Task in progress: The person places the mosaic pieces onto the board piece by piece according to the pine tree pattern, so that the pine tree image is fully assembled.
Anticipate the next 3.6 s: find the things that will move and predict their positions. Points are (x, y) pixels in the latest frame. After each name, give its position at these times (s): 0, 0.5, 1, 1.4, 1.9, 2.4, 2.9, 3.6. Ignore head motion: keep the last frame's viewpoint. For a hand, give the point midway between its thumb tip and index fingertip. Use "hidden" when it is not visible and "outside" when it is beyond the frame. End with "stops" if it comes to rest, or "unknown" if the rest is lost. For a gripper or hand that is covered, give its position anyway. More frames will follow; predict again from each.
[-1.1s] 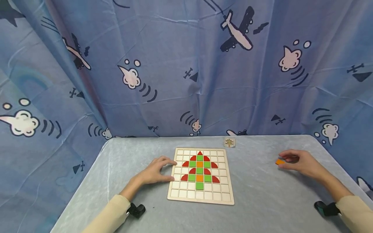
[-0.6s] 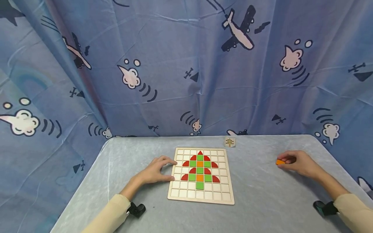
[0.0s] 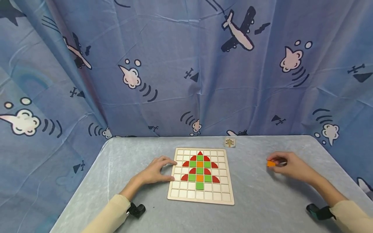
orange square mosaic tile: (271, 164) (257, 170) (246, 169) (233, 174) (222, 185) (210, 191) (201, 195) hidden
right hand: (275, 165) (260, 170) (249, 170) (236, 174) (226, 182) (217, 190) (208, 194) unknown

